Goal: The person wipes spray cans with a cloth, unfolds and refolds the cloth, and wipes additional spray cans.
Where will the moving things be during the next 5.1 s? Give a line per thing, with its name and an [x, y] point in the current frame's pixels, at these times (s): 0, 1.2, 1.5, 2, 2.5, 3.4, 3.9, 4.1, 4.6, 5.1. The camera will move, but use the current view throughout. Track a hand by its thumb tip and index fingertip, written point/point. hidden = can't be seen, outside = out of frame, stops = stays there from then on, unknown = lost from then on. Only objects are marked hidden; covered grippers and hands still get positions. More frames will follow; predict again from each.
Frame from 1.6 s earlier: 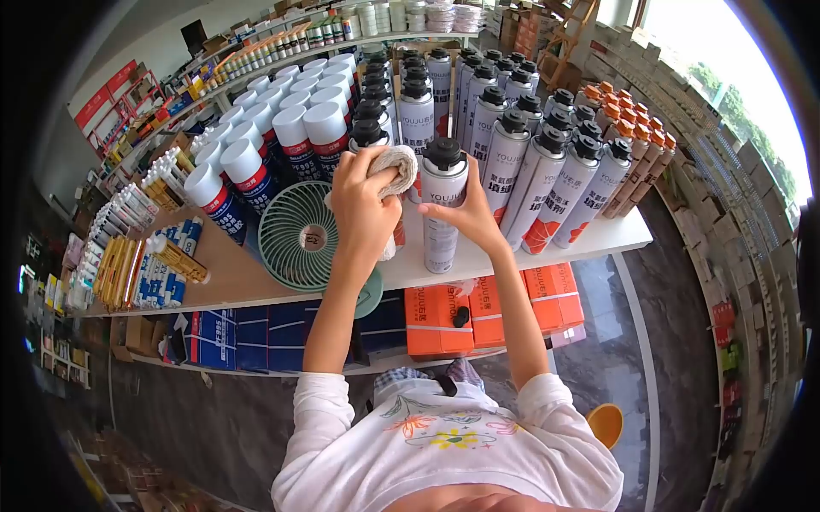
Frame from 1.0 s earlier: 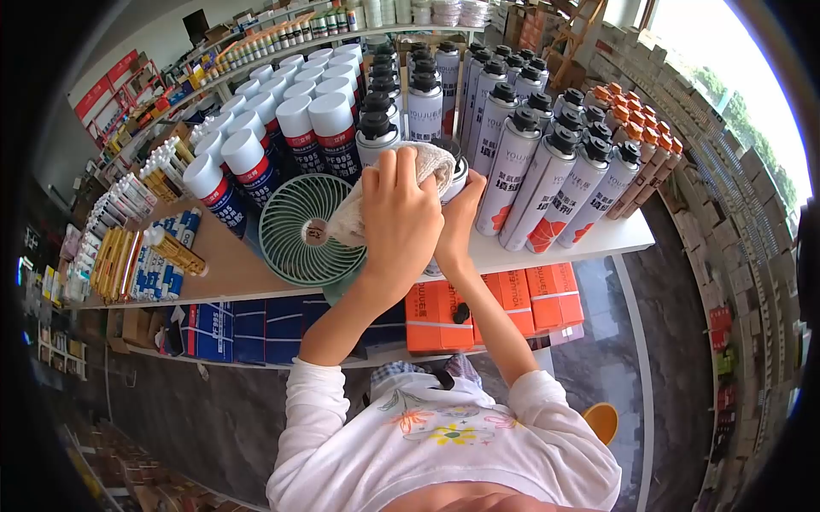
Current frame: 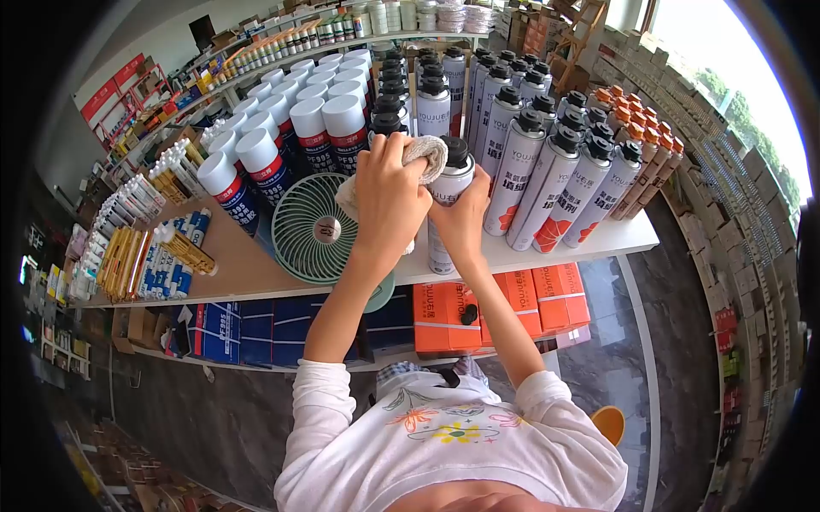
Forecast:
white spray can with black cap: [448, 207] [459, 195] [459, 191] [450, 193] [449, 195] stops
off-white cleaning cloth: [407, 166] [409, 166] [418, 163] [414, 152] [423, 135] [384, 187] [405, 185] [435, 193] [442, 194] [445, 199]
left hand: [410, 183]/[422, 164] [429, 173]/[432, 157] [425, 181]/[432, 161] [418, 173]/[427, 150] [416, 158]/[437, 137] [375, 190]/[388, 168] [401, 201]/[404, 196] [434, 213]/[432, 212] [445, 219]/[465, 199] [448, 224]/[445, 224]
right hand: [420, 192]/[472, 164] [434, 182]/[476, 166] [429, 183]/[473, 166] [425, 181]/[466, 164] [423, 183]/[463, 162] [426, 192]/[452, 159] [463, 133]/[459, 111] [433, 143]/[425, 143] [436, 142]/[432, 141] [438, 142]/[436, 141]

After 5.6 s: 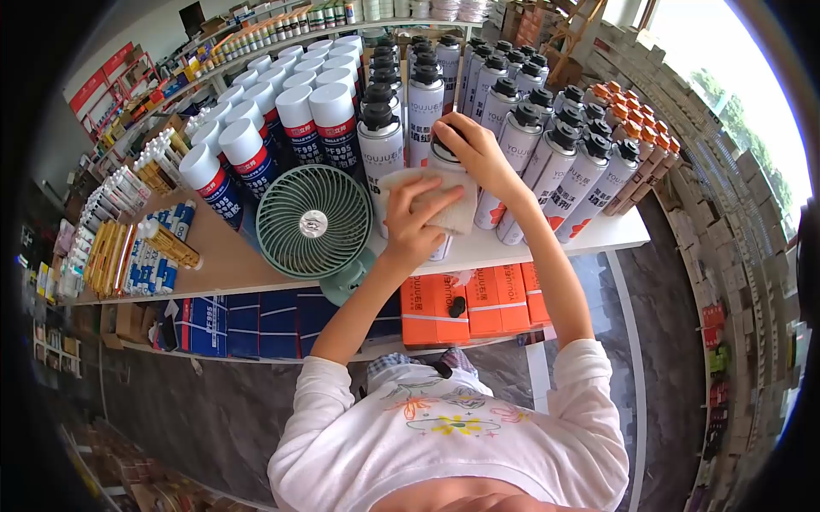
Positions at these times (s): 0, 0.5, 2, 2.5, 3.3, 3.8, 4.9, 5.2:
white spray can with black cap: [443, 198] [447, 191] [455, 197] [455, 189] [456, 186] [449, 191] stops
off-white cleaning cloth: [438, 201] [429, 237] [448, 186] [435, 231] [440, 230] [438, 234] [437, 213] [445, 190]
left hand: [443, 223]/[441, 222] [428, 254]/[425, 257] [450, 206]/[440, 210] [434, 247]/[433, 252] [440, 245]/[435, 247] [441, 253]/[432, 255] [436, 232]/[426, 237] [446, 214]/[436, 219]
right hand: [436, 132]/[434, 132] [452, 138]/[435, 116] [444, 140]/[463, 118] [447, 145]/[456, 115] [458, 146]/[461, 116] [441, 144]/[457, 119] [461, 154]/[441, 120] [461, 152]/[443, 122]

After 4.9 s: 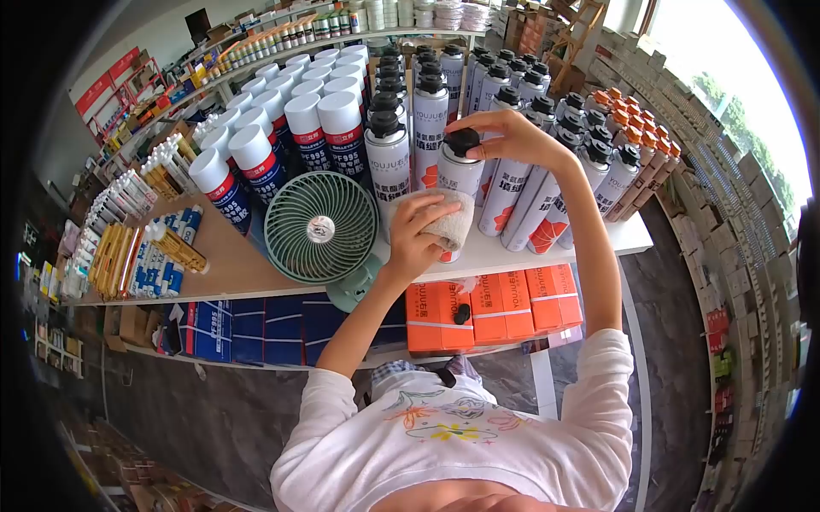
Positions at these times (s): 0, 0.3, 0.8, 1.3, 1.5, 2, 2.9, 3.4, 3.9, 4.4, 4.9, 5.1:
off-white cleaning cloth: [442, 219] [450, 196] [448, 197] [448, 189] [446, 218] [449, 205] [452, 191] [451, 191] [455, 184] [449, 231] [450, 221] [456, 187]
left hand: [442, 237]/[431, 242] [451, 220]/[441, 224] [451, 219]/[440, 224] [449, 209]/[444, 211] [450, 239]/[438, 244] [455, 228]/[451, 229] [453, 212]/[449, 215] [455, 212]/[449, 213] [461, 204]/[454, 206] [448, 245]/[448, 250] [448, 237]/[446, 240] [456, 206]/[450, 209]
right hand: [466, 160]/[446, 128] [465, 158]/[448, 130] [459, 162]/[455, 130] [453, 155]/[461, 126] [451, 153]/[460, 123] [446, 153]/[461, 128] [459, 158]/[451, 127] [455, 151]/[466, 125] [456, 146]/[470, 125] [456, 150]/[476, 124] [466, 152]/[455, 118] [467, 156]/[460, 127]

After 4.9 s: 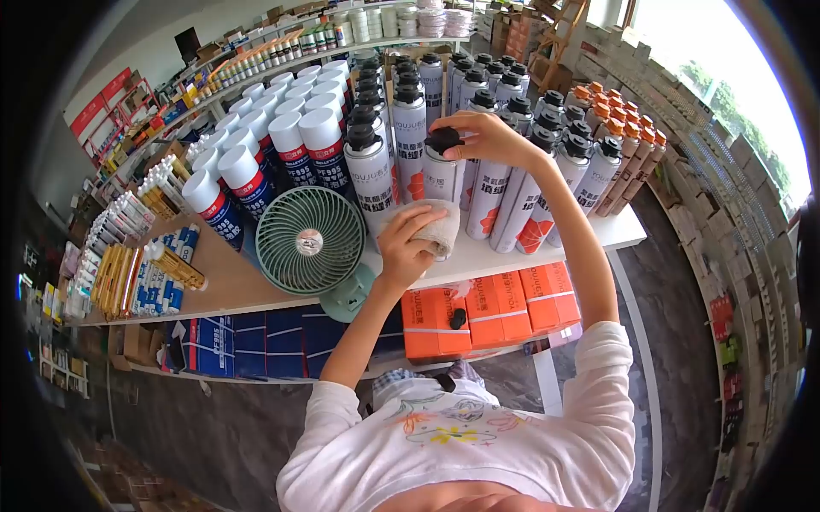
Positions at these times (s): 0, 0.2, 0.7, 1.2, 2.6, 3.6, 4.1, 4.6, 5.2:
white spray can with black cap: [442, 193] [442, 202] [446, 195] [447, 202] [449, 202] [444, 199] [447, 200] [449, 196] [426, 169]
off-white cleaning cloth: [430, 227] [432, 193] [434, 225] [434, 253] [435, 255] [410, 254] [405, 264] [398, 264] [398, 264]
left hand: [430, 243]/[427, 245] [433, 212]/[428, 215] [432, 240]/[427, 243] [434, 264]/[430, 266] [440, 269]/[437, 267] [417, 266]/[422, 262] [425, 269]/[426, 258] [462, 218]/[433, 174] [439, 185]/[406, 159]
right hand: [440, 158]/[428, 126] [442, 162]/[434, 134] [432, 158]/[450, 131] [429, 152]/[461, 135] [434, 157]/[466, 132] [444, 161]/[453, 129] [448, 226]/[478, 203] [446, 249]/[462, 230] [433, 220]/[438, 198]

